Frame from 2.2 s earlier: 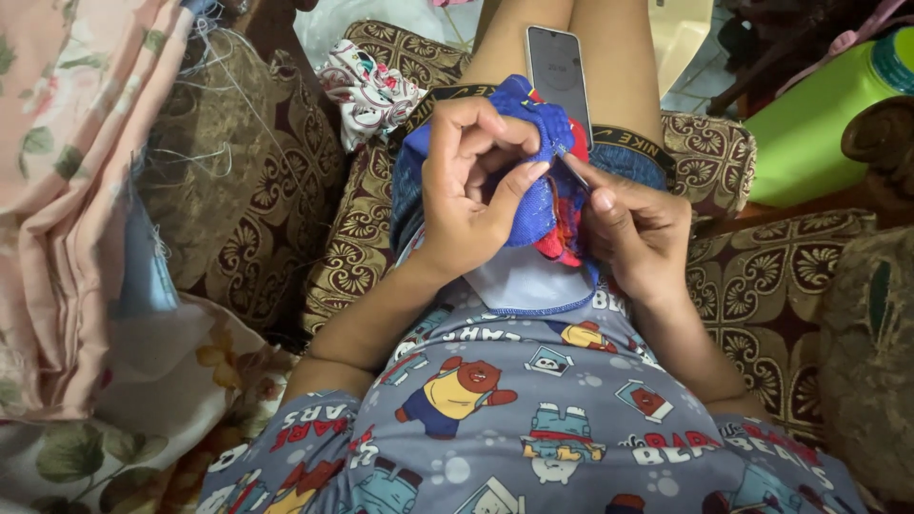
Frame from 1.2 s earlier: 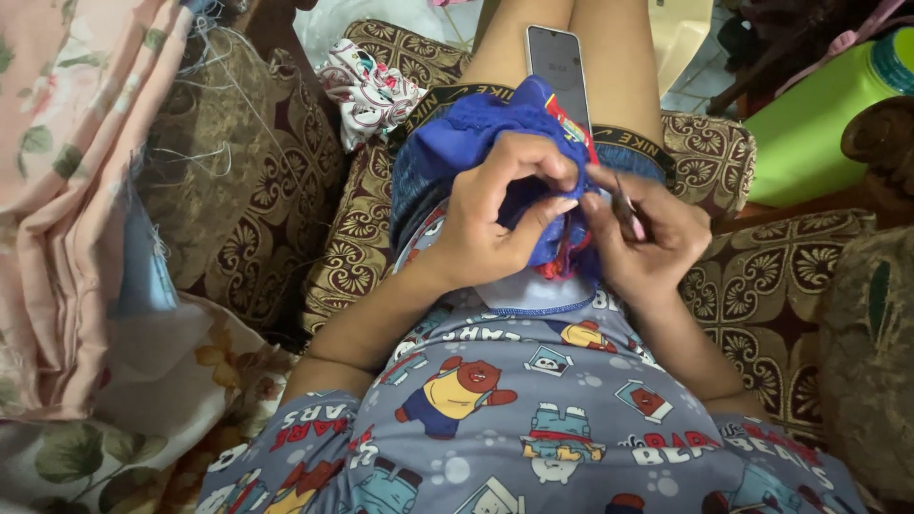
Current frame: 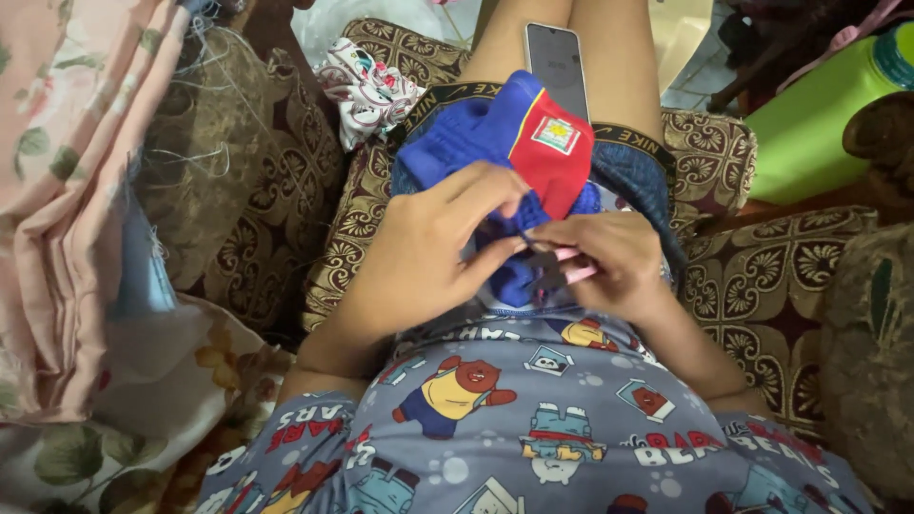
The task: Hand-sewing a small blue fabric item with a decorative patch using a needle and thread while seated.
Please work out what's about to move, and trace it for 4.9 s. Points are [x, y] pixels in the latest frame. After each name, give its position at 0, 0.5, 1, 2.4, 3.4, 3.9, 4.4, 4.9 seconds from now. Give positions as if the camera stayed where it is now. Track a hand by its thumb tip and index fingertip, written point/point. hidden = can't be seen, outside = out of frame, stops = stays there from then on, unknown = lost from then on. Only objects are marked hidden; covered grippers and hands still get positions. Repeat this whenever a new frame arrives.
pink-handled thread snips: [563, 266] [589, 262] [620, 228] [567, 218] [611, 258] [641, 241] [573, 230] [585, 224]
left hand: [518, 238]/[510, 227] [539, 226]/[542, 222] [517, 230]/[545, 229] [538, 215]/[561, 196] [566, 220]/[523, 179] [551, 218]/[590, 223] [535, 212]/[557, 194] [542, 221]/[573, 198]
right hand: [552, 245]/[540, 235] [582, 250]/[558, 233] [576, 218]/[581, 212] [567, 219]/[580, 238] [594, 225]/[580, 216] [611, 200]/[611, 193] [572, 248]/[585, 238] [582, 220]/[593, 232]

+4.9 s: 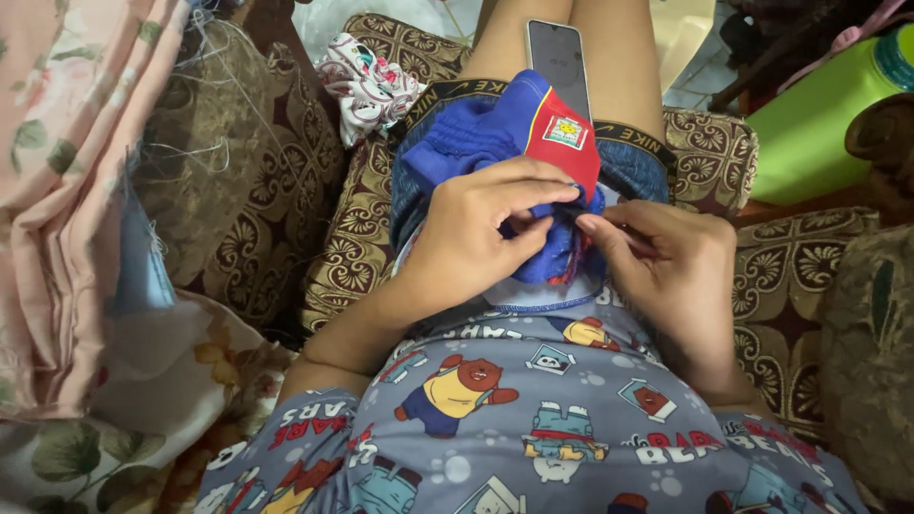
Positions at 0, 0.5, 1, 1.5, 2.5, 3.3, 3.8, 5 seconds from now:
blue and red fabric garment with patch: [523, 168] [521, 169] [520, 169] [521, 169] [529, 183] [526, 180] [524, 183] [522, 198]
pink-handled thread snips: [588, 221] [584, 219] [597, 225] [590, 220] [601, 213] [577, 249] [628, 243] [578, 266]
left hand: [544, 218]/[576, 195] [542, 219]/[575, 192] [544, 224]/[586, 194] [549, 224]/[590, 196] [546, 216]/[548, 158] [562, 195]/[546, 121] [563, 218]/[560, 208] [553, 265]/[553, 199]
right hand: [586, 218]/[596, 230] [583, 216]/[597, 233] [580, 222]/[592, 231] [585, 223]/[597, 236] [571, 198]/[567, 197] [572, 215]/[573, 194] [607, 210]/[606, 206] [556, 262]/[552, 231]

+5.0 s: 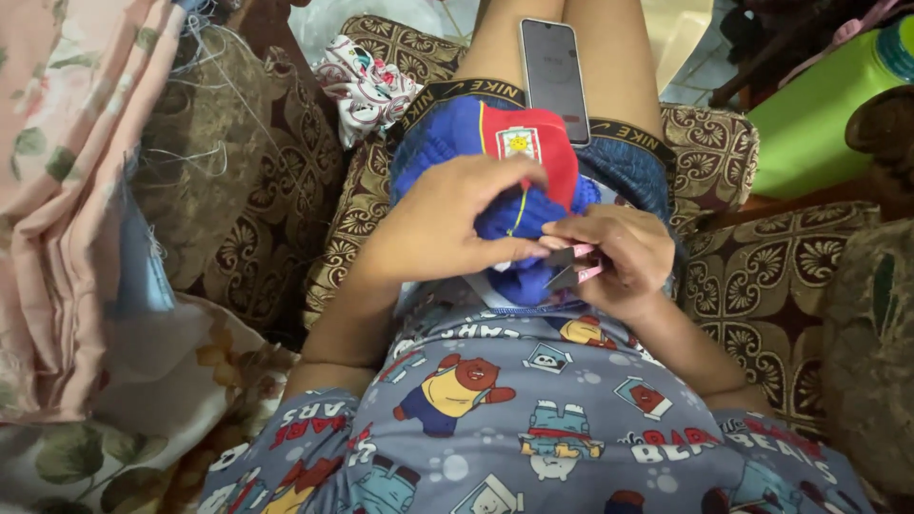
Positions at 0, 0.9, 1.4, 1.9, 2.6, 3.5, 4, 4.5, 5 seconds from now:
pink-handled thread snips: [574, 264] [571, 253] [622, 207] [621, 199] [622, 170] [569, 210] stops
left hand: [549, 264]/[548, 198] [574, 222]/[543, 181] [551, 220]/[559, 248] [561, 220]/[571, 208] [562, 229]/[568, 208] [544, 220]/[554, 186] [552, 230]/[563, 197] [552, 231]/[564, 193] [549, 232]/[563, 190]
right hand: [552, 260]/[548, 229] [560, 228]/[565, 215] [573, 207]/[595, 208] [570, 192]/[588, 194] [573, 195]/[582, 176] [571, 217]/[593, 205] stops

